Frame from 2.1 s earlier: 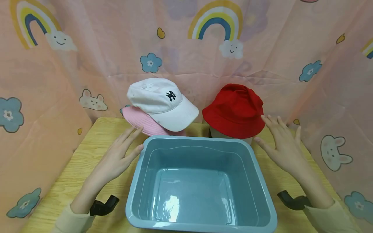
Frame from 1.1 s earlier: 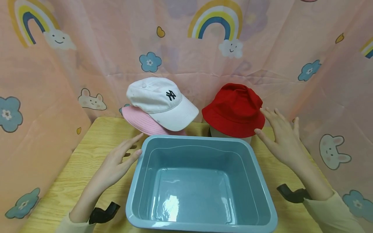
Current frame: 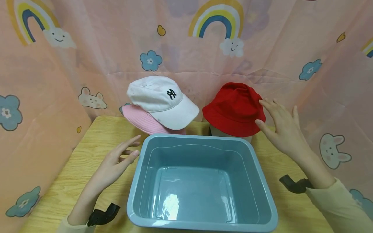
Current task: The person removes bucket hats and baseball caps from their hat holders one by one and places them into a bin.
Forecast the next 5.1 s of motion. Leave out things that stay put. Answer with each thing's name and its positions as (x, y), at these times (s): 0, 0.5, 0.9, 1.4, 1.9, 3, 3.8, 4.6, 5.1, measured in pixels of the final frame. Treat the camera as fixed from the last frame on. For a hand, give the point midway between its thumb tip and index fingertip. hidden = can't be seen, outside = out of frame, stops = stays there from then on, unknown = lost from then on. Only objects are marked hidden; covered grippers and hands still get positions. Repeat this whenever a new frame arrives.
left hand: (146, 144) (146, 145) (146, 147) (147, 147) (148, 148) (148, 150) stops
right hand: (263, 111) (261, 108) (258, 107) (254, 103) (252, 101) (250, 92) (247, 88) (241, 89) (243, 91)

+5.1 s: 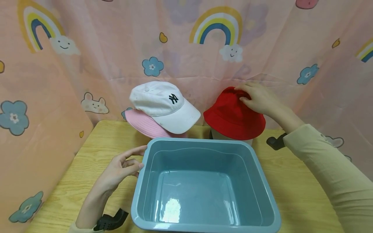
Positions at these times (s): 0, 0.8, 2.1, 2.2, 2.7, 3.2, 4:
right hand: (243, 95) (244, 93) (246, 95) (247, 95) (249, 95) (251, 93) (255, 88)

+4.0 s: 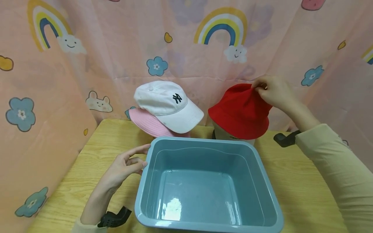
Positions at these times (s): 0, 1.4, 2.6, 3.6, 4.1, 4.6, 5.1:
red bucket hat: (240, 111) (242, 106) (240, 110) (235, 123) (228, 135) (220, 150) (210, 159)
right hand: (259, 88) (264, 81) (262, 81) (257, 90) (251, 100) (240, 112) (228, 127)

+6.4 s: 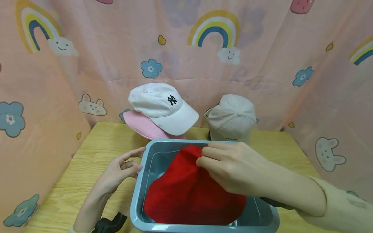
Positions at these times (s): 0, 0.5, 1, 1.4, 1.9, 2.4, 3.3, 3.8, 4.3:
right hand: (206, 166) (204, 164) (202, 168) (199, 172) (199, 177) (201, 185) (193, 186) (191, 188) (192, 189)

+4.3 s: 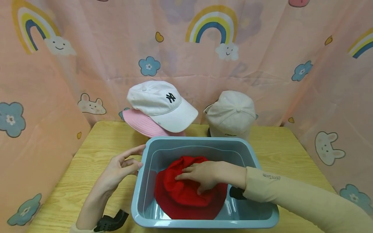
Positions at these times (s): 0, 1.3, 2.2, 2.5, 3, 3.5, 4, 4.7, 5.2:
right hand: (192, 186) (207, 170) (211, 157) (214, 151) (221, 143) (230, 132) (235, 125) (239, 116) (240, 111)

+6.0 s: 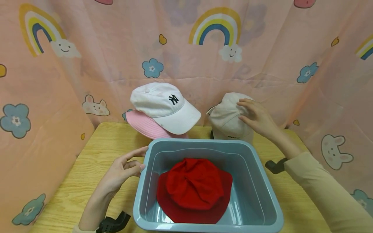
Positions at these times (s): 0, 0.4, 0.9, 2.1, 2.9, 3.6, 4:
right hand: (242, 111) (242, 111) (242, 110) (242, 110) (244, 110) (248, 105) (248, 102)

